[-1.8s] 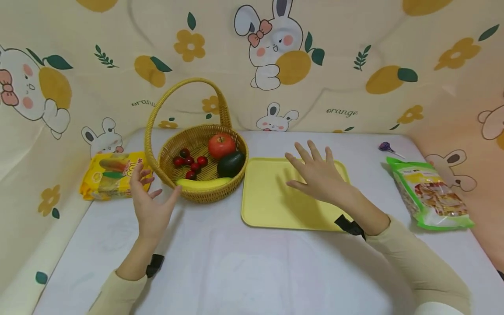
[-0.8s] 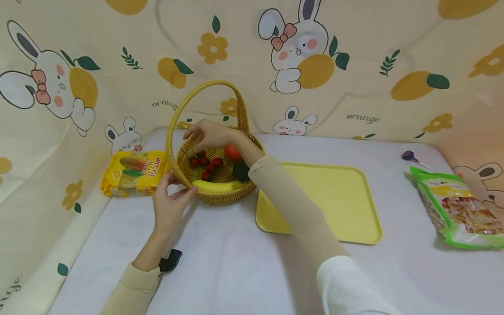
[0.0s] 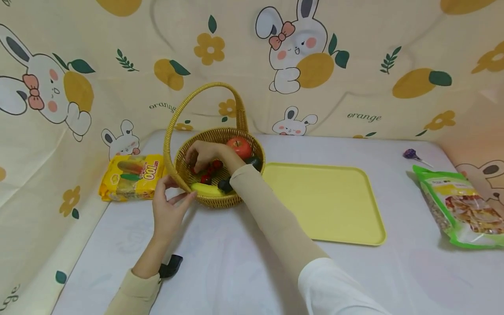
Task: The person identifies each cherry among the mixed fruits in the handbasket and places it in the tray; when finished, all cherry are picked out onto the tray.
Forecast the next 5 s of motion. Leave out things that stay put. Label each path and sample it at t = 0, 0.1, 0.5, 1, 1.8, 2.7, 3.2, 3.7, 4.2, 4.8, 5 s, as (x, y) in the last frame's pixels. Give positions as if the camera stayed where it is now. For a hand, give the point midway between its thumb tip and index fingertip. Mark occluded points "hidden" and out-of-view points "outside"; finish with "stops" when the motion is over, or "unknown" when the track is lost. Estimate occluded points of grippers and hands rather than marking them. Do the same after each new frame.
red cherry: (192, 167) (193, 169) (192, 166) (191, 163) (273, 141) (279, 165) (275, 169) stops
right hand: (196, 167) (197, 170) (201, 174) (194, 162) (272, 138) (278, 168) (274, 175) (274, 175) (271, 150) (199, 143) (198, 150)

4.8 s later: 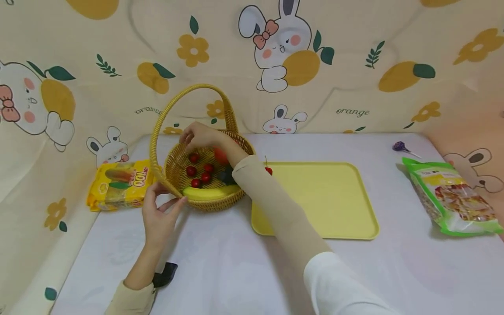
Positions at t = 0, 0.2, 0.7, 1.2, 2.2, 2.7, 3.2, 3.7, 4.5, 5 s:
red cherry: (191, 171) (191, 171) (189, 172) (183, 167) (289, 152) (288, 165) (288, 171) stops
right hand: (187, 147) (187, 153) (192, 172) (188, 168) (292, 152) (291, 164) (291, 170) (292, 171) (202, 145) (186, 174)

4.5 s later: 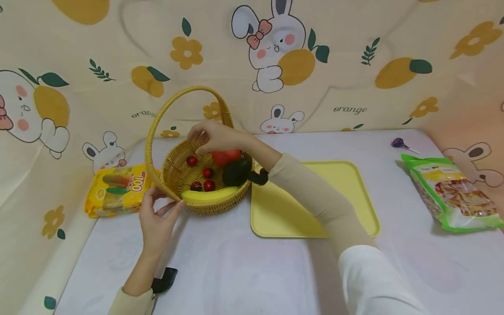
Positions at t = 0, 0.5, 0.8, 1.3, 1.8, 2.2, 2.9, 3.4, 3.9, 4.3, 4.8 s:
red cherry: (196, 186) (196, 186) (196, 186) (193, 186) (184, 177) (200, 151) (304, 160) (307, 166) (307, 169) (307, 170) hidden
right hand: (198, 148) (183, 177) (188, 183) (196, 188) (184, 178) (201, 151) (306, 159) (309, 169) (308, 172) (308, 169) (232, 152)

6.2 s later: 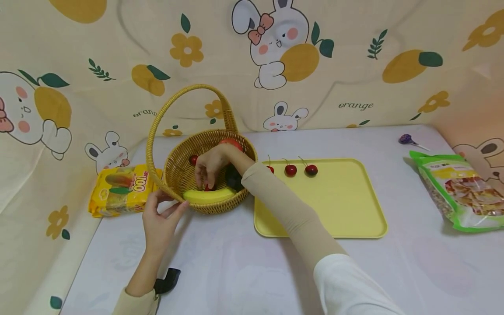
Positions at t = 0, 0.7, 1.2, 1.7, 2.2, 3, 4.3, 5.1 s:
red cherry: (208, 186) (212, 146) (318, 152) (329, 165) (330, 167) hidden (331, 169) (331, 169)
red cherry: (194, 160) (194, 160) (194, 160) (194, 160) (194, 160) (194, 160) (195, 162) (186, 150)
right hand: (209, 188) (216, 149) (319, 154) (332, 166) (332, 169) (244, 129) (201, 170) (187, 152)

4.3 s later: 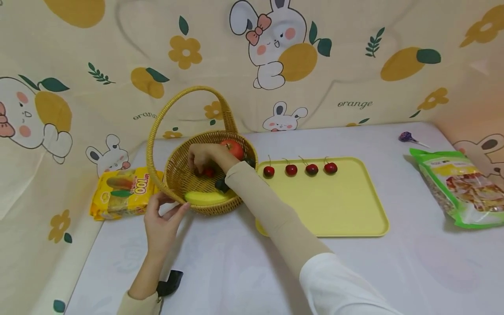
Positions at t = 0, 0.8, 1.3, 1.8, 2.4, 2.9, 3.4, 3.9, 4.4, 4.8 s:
red cherry: (195, 164) (186, 151) (237, 125) (300, 135) (347, 153) (342, 161) (337, 166) (334, 167) (337, 166) (339, 166)
right hand: (201, 171) (187, 153) (234, 125) (302, 131) (349, 153) (344, 161) (339, 168) (337, 169) (339, 169) (342, 166)

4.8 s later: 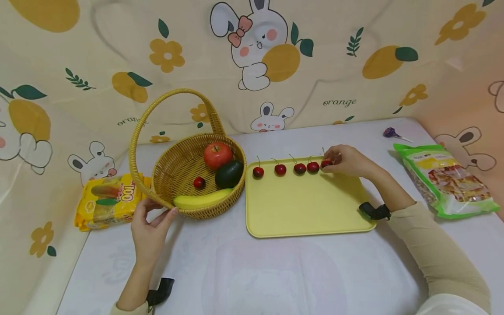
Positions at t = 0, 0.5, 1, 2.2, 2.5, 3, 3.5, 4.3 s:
red cherry: (199, 183) (199, 183) (199, 183) (194, 187) (193, 187) (200, 164) (296, 155) (340, 163)
right hand: (329, 164) (279, 124) (181, 168) (197, 193) (196, 193) (202, 169) (297, 156) (340, 164)

